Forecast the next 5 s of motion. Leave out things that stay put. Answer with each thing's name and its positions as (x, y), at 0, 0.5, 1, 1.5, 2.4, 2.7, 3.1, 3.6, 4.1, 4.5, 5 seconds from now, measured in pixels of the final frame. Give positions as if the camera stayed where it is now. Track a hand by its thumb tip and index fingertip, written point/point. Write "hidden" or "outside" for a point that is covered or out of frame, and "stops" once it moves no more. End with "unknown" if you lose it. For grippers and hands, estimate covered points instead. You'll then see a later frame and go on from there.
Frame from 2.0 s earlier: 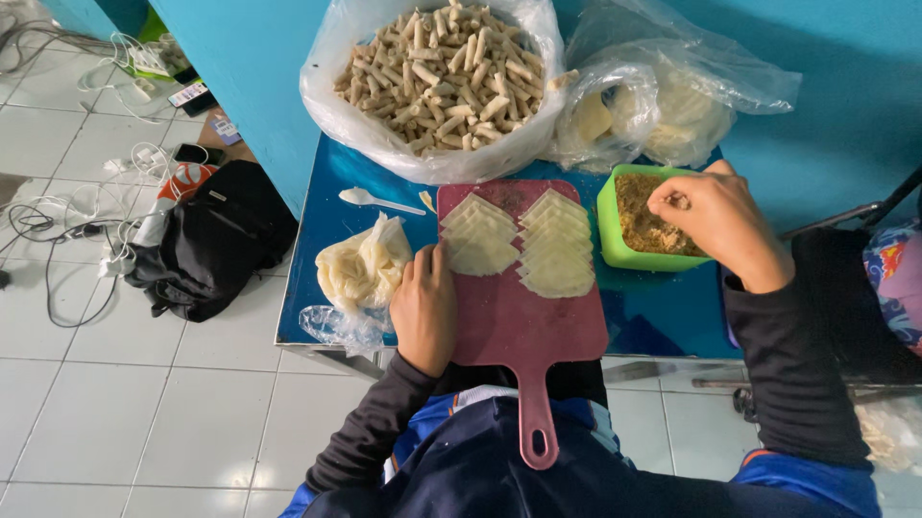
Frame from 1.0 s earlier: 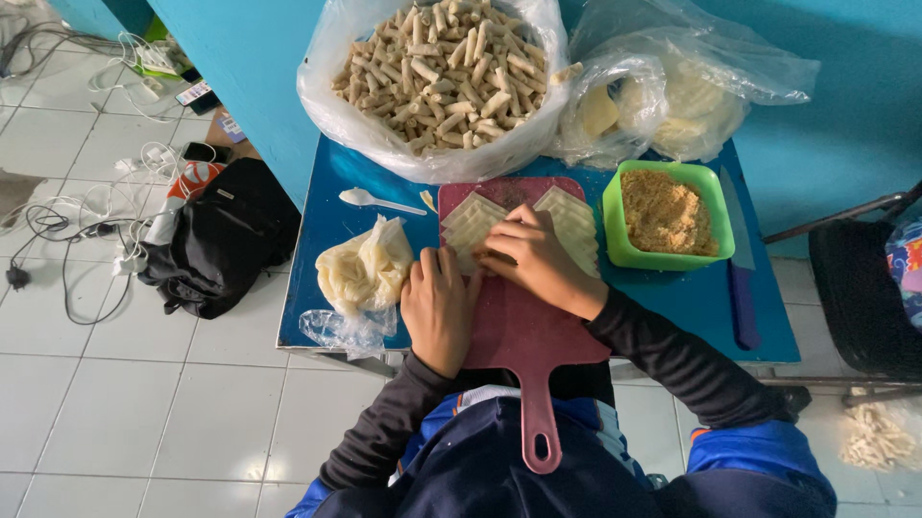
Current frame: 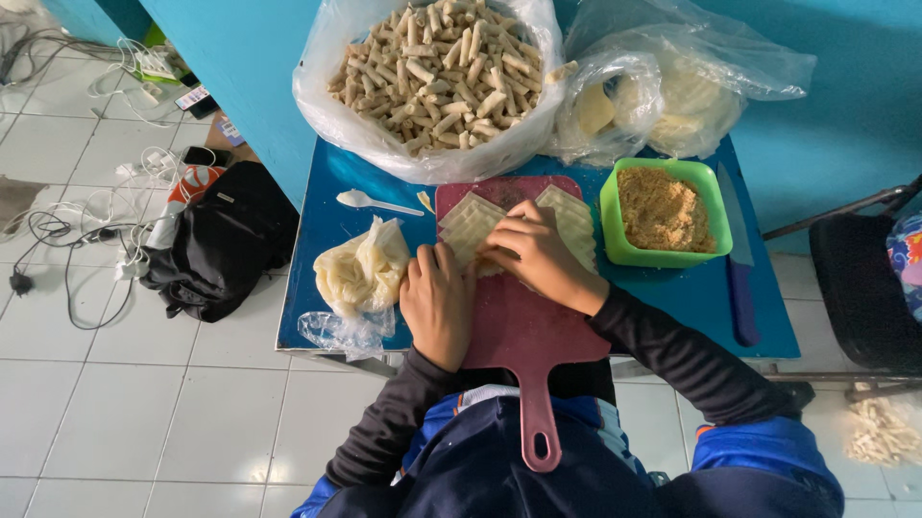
left hand: (471, 265)/(446, 260) (450, 264)/(441, 267) (463, 261)/(460, 246) (464, 259)/(462, 248) (461, 268)/(454, 259) (453, 282)/(460, 266) (458, 263)/(452, 257) (458, 252)/(450, 248) (458, 271)/(452, 261) stops
right hand: (486, 259)/(489, 247) (487, 253)/(490, 245) (500, 257)/(509, 247) (486, 260)/(487, 244) (485, 267)/(478, 258) (497, 272)/(478, 263) (484, 285)/(478, 259) (479, 255)/(473, 249) (477, 252)/(474, 245) stops

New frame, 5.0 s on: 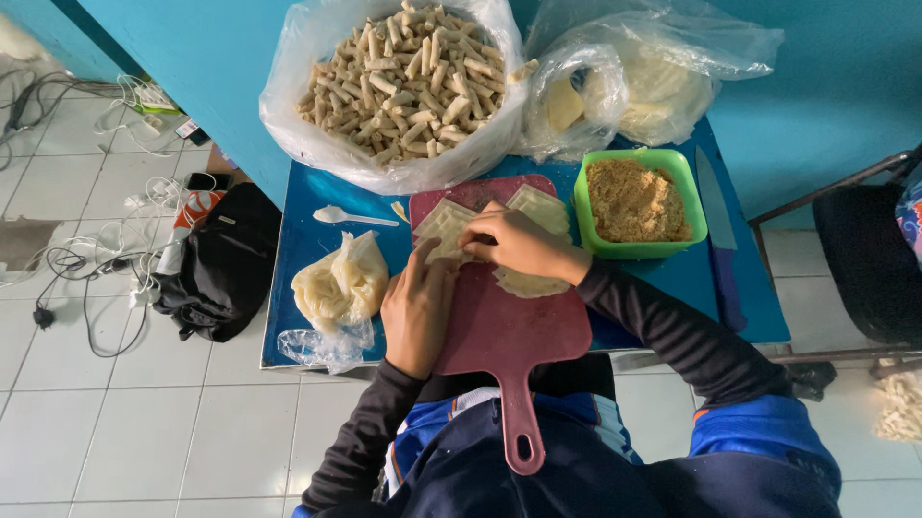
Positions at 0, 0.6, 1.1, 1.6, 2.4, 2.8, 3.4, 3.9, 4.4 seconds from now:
thin pale spring roll wrapper: (452, 252) (459, 260) (461, 262) (464, 260) (459, 251) (460, 254) (461, 249) (461, 247) (464, 221)
left hand: (451, 275)/(447, 266) (450, 260)/(444, 250) (447, 266)/(450, 257) (455, 267)/(453, 257) (445, 263)/(451, 244) (448, 263)/(447, 248) (452, 262)/(446, 251) (449, 263)/(445, 232) (451, 269)/(447, 258)
right hand: (468, 253)/(462, 245) (467, 252)/(462, 245) (475, 259)/(472, 254) (480, 267)/(472, 251) (473, 252)/(465, 238) (473, 259)/(470, 246) (471, 256)/(472, 244) (478, 257)/(468, 242) (468, 227)/(465, 212)

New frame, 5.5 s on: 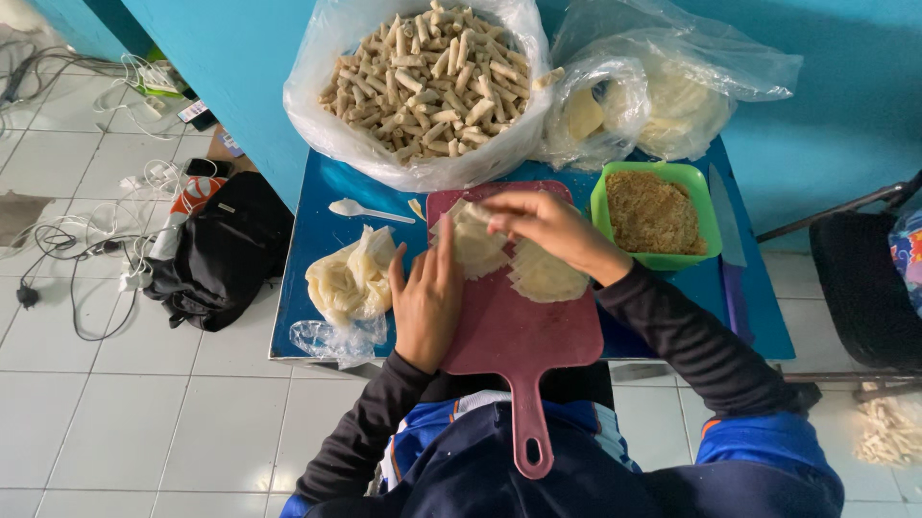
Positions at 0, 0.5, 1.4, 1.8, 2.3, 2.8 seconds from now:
thin pale spring roll wrapper: (478, 252) (479, 251) (477, 264) (475, 266) (471, 269) (468, 274)
left hand: (453, 266)/(443, 214) (467, 277)/(469, 257) (477, 280)/(467, 277) (476, 282)/(466, 277) (466, 304)/(466, 287) (433, 299)/(429, 283)
right hand: (495, 222)/(482, 213) (541, 105)/(554, 45) (645, 221)/(635, 202) (614, 234)/(611, 217) (619, 225)/(622, 220) (607, 213)/(612, 211)

